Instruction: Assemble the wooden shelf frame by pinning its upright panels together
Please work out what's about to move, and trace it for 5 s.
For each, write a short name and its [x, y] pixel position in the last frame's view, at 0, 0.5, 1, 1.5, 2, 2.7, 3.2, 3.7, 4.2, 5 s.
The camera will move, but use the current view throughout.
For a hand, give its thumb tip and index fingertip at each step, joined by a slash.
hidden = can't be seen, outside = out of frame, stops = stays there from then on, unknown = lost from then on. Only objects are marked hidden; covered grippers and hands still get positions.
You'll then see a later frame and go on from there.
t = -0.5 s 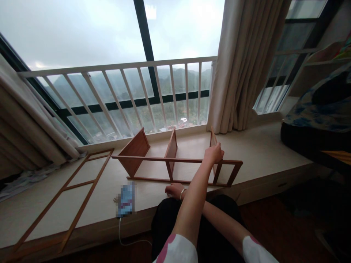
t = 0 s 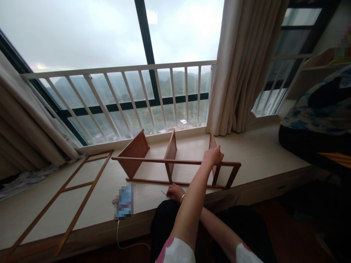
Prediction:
wooden shelf frame with three panels: [170, 161] [171, 160] [172, 161] [172, 158] [168, 153] stops
left hand: [222, 154]/[220, 151] [224, 154]/[224, 152] [217, 153]/[217, 149] [181, 166]/[182, 160] [173, 161]/[177, 157] [133, 180]/[136, 176] [108, 204]/[109, 204] [114, 201]/[111, 205] [109, 204]/[107, 209] [187, 176]/[186, 176]
right hand: [171, 194]/[169, 198] [186, 195]/[186, 194] [236, 177]/[241, 170] [232, 174]/[233, 172] [224, 168]/[225, 165] [221, 167]/[224, 166] [219, 166]/[222, 166] [219, 166]/[223, 166] [219, 167]/[222, 166] [222, 166]/[224, 165]

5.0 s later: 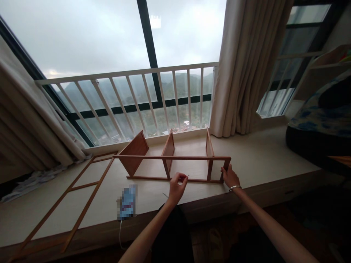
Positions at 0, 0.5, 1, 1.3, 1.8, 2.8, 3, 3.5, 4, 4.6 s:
small metal screw: [187, 177] [210, 167] [216, 160] [216, 158] hidden hidden hidden hidden hidden hidden
left hand: [187, 178]/[187, 178] [213, 165]/[214, 166] [217, 162]/[219, 163] [218, 160]/[218, 161] [220, 159]/[214, 157] [217, 160]/[209, 160] [217, 160]/[211, 160] [217, 159]/[216, 160] stops

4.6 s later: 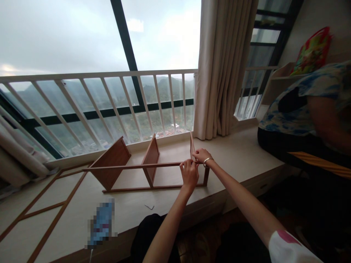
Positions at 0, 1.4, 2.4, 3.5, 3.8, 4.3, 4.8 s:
left hand: [198, 166]/[197, 165] [198, 166]/[197, 165] [199, 166]/[196, 165] [198, 166]/[195, 153] [198, 165]/[193, 154] [198, 165]/[193, 164] [198, 164]/[193, 164]

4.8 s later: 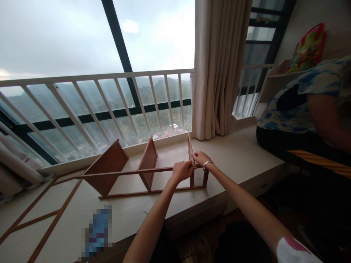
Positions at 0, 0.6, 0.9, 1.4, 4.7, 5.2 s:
metal hex key: [145, 212] [145, 212] [145, 212] hidden [183, 207] [189, 199]
left hand: [195, 167]/[191, 168] [196, 167]/[190, 166] [195, 168]/[190, 162] [195, 169]/[195, 152] [193, 170]/[193, 156] [196, 169]/[194, 155]
right hand: [191, 154]/[195, 160] [191, 154]/[195, 160] [191, 155]/[194, 159] [191, 154]/[195, 154] [191, 206]/[190, 204] unknown

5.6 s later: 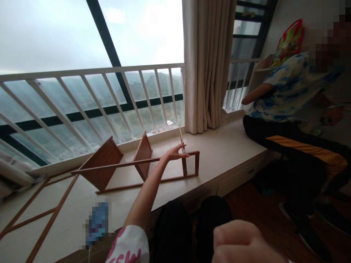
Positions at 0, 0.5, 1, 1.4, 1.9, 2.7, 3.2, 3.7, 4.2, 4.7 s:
metal hex key: [185, 175] [190, 165] [187, 170] [187, 170] [192, 173] [191, 159] [184, 156] [188, 158] stops
left hand: [188, 157]/[187, 145] [186, 158]/[187, 147] [186, 159]/[188, 150] [186, 154]/[188, 150] [187, 156]/[189, 153] [185, 153]/[187, 150] [184, 148]/[186, 146] [182, 150]/[187, 146] stops

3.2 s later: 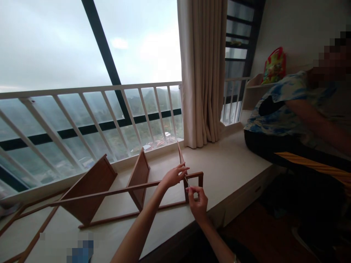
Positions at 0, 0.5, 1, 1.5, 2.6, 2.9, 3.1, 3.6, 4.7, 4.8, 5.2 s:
metal hex key: [188, 183] [192, 185] [194, 189] [192, 188] [188, 188] [189, 187] [189, 187] [189, 186] [189, 185] stops
left hand: [187, 172]/[189, 169] [185, 175]/[190, 169] [185, 175]/[189, 169] [185, 175]/[190, 169] [185, 174]/[190, 170] [186, 176]/[190, 171] [186, 176]/[190, 171] [187, 176]/[190, 170] [186, 179]/[190, 174] stops
right hand: [192, 193]/[191, 190] [195, 192]/[196, 189] [196, 192]/[196, 189] [195, 191]/[195, 189] [189, 190]/[190, 185] [189, 191]/[190, 193] stops

